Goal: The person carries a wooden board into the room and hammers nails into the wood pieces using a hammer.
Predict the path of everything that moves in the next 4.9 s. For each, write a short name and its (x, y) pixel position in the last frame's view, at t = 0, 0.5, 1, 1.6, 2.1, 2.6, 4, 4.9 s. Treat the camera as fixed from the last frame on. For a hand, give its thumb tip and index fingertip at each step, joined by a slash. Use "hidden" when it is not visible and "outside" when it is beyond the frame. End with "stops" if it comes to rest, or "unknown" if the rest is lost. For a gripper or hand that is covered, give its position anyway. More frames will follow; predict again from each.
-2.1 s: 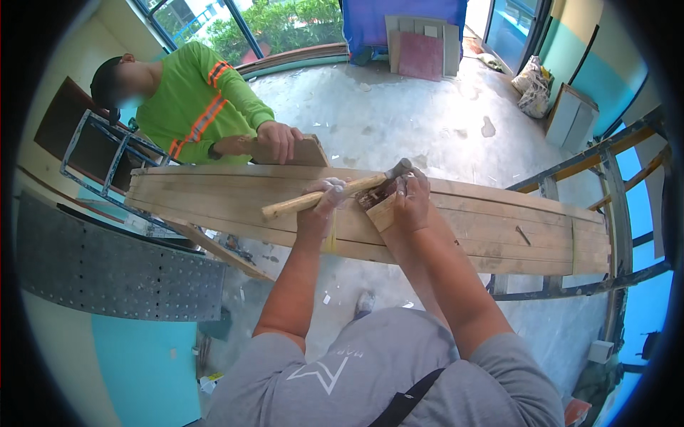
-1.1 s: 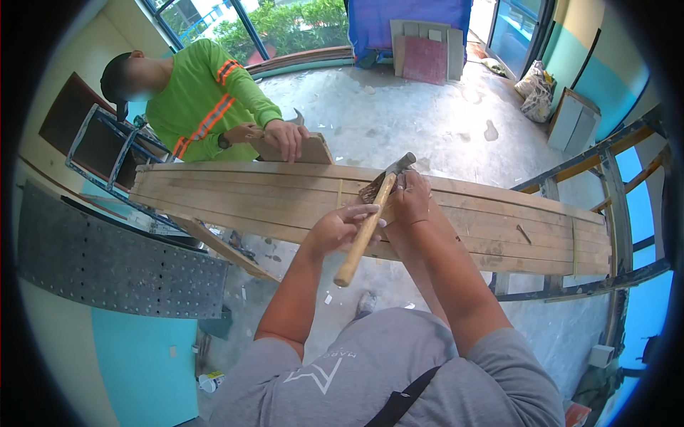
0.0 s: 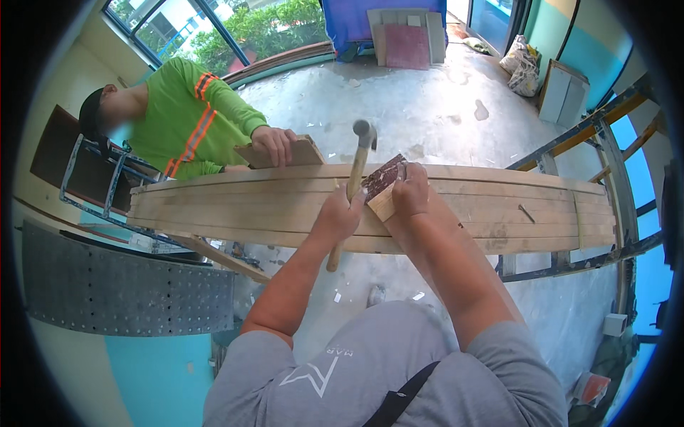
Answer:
claw hammer with wooden handle: (354, 186) (353, 196) (353, 191) (346, 193) (359, 171) (355, 169) (327, 171) (350, 177)
plywood board with dark peeled end: (425, 269) (424, 270) (427, 270) (430, 270) (428, 268) (428, 267) (450, 247) (428, 269)
left hand: (363, 193)/(351, 195) (360, 200)/(353, 209) (360, 191)/(354, 203) (350, 198)/(335, 207) (356, 172)/(344, 173) (350, 172)/(343, 164) (322, 177)/(310, 171) (345, 183)/(340, 177)
right hand: (400, 167)/(401, 167) (398, 167)/(399, 168) (396, 167)/(396, 167) (393, 170)/(391, 164) (395, 170)/(394, 166) (394, 172)/(393, 169) (382, 176)/(383, 171) (388, 174)/(387, 170)

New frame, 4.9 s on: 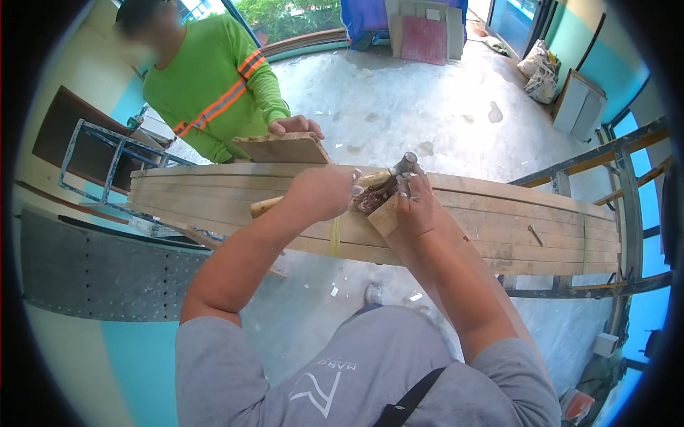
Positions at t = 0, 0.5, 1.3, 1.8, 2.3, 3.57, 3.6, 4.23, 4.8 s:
claw hammer with wooden handle: (361, 181) (363, 176) (351, 183) (315, 192) (308, 179) (340, 139) (339, 138) (317, 161) (323, 193)
plywood board with dark peeled end: (433, 283) (424, 271) (444, 257) (439, 244) (434, 240) (414, 246) (416, 248) (424, 245) (424, 240)
left hand: (356, 188)/(350, 180) (357, 184)/(351, 177) (344, 193)/(344, 181) (283, 204)/(264, 180) (289, 162)/(277, 158) (360, 133)/(351, 133) (358, 133)/(348, 131) (304, 143)/(284, 151) (338, 187)/(327, 184)
right hand: (401, 180)/(401, 175) (410, 180)/(406, 174) (376, 175)/(379, 173) (368, 176)/(371, 175) (376, 175)/(375, 174) (375, 209)/(381, 202) (377, 207)/(383, 202) (398, 178)/(392, 176) (401, 178)/(398, 184)

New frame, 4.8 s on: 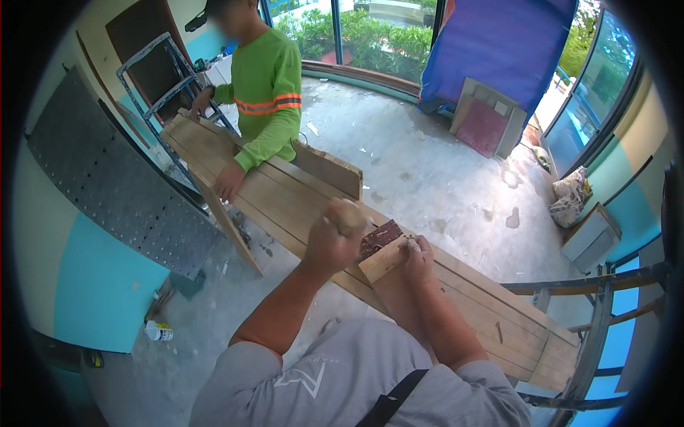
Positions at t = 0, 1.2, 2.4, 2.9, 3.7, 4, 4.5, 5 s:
claw hammer with wooden handle: (348, 222) (340, 282) (379, 302) (300, 373) (245, 369) (236, 360) (251, 350) (254, 348)
plywood board with dark peeled end: (403, 299) (435, 316) (429, 330) (387, 366) (292, 365) (272, 369) (268, 378) (267, 376)
left hand: (362, 224)/(355, 217) (392, 274)/(391, 269) (397, 308)/(383, 281) (335, 383)/(323, 346) (258, 370)/(257, 355) (251, 363)/(252, 352) (266, 354)/(265, 343) (269, 353)/(268, 342)
right hand: (409, 241)/(404, 245) (473, 303)/(487, 296) (436, 358)/(453, 352) (390, 384)/(407, 372) (312, 373)/(318, 363) (310, 375)/(333, 361) (274, 379)/(256, 368) (268, 375)/(262, 360)

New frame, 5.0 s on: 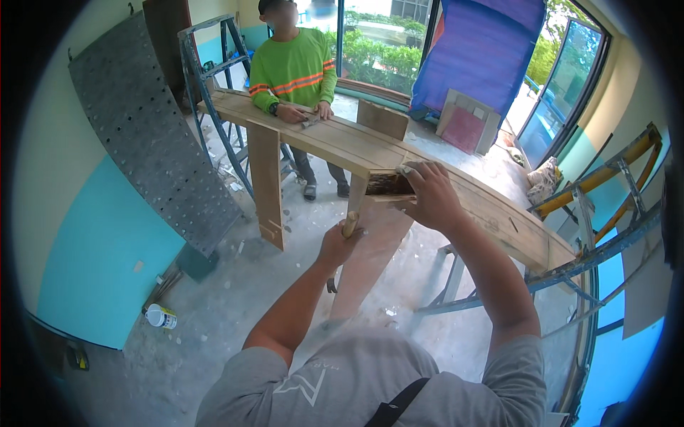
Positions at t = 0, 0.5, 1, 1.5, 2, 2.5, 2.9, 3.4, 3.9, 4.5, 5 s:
claw hammer with wooden handle: (344, 237) (351, 253) (290, 333) (298, 387) (328, 380) (326, 359) (330, 310) (462, 197) (449, 199) stops
plywood board with dark peeled end: (374, 240) (381, 252) (456, 249) (493, 245) (501, 231) (502, 228) (506, 225) (504, 222) (504, 225) (494, 219) (488, 223)
left hand: (364, 232)/(357, 229) (371, 245)/(362, 245) (304, 318)/(296, 317) (305, 369)/(296, 371) (334, 369)/(326, 372) (336, 345)/(327, 346) (344, 297)/(336, 297) (463, 205)/(466, 201) (447, 233)/(456, 222) (317, 338)/(303, 336) (371, 314)/(361, 309)
right hand: (402, 199)/(406, 174) (399, 208)/(418, 194) (492, 195)/(514, 194) (521, 195)/(534, 193) (520, 186)/(532, 183) (520, 186)/(531, 184) (521, 192)/(533, 191) (521, 191)/(535, 189) (519, 195)/(534, 192) (510, 182)/(527, 181) (507, 182)/(522, 178)

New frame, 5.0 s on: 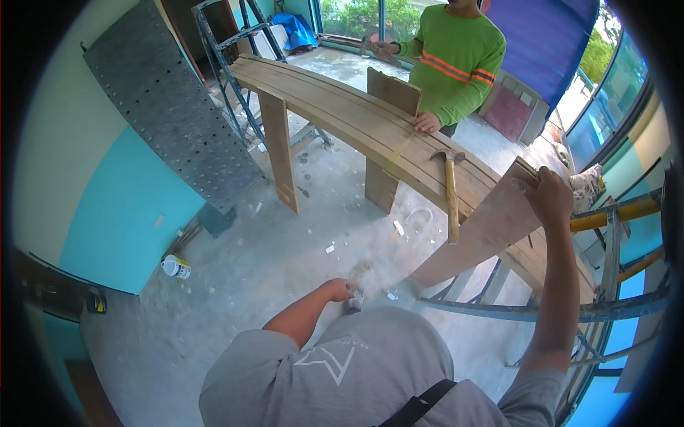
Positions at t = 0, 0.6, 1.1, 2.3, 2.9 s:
plywood board with dark peeled end: (486, 230) (479, 233) (479, 229) (493, 289) (380, 302)
left hand: (352, 297)/(346, 289) (320, 320)/(311, 318) (304, 305)/(297, 304) (309, 336)/(299, 337) (267, 345)/(265, 345)
right hand: (519, 182)/(541, 181) (521, 180)/(542, 182) (540, 190)/(559, 171) (567, 275)/(581, 272) (423, 231)/(474, 226)

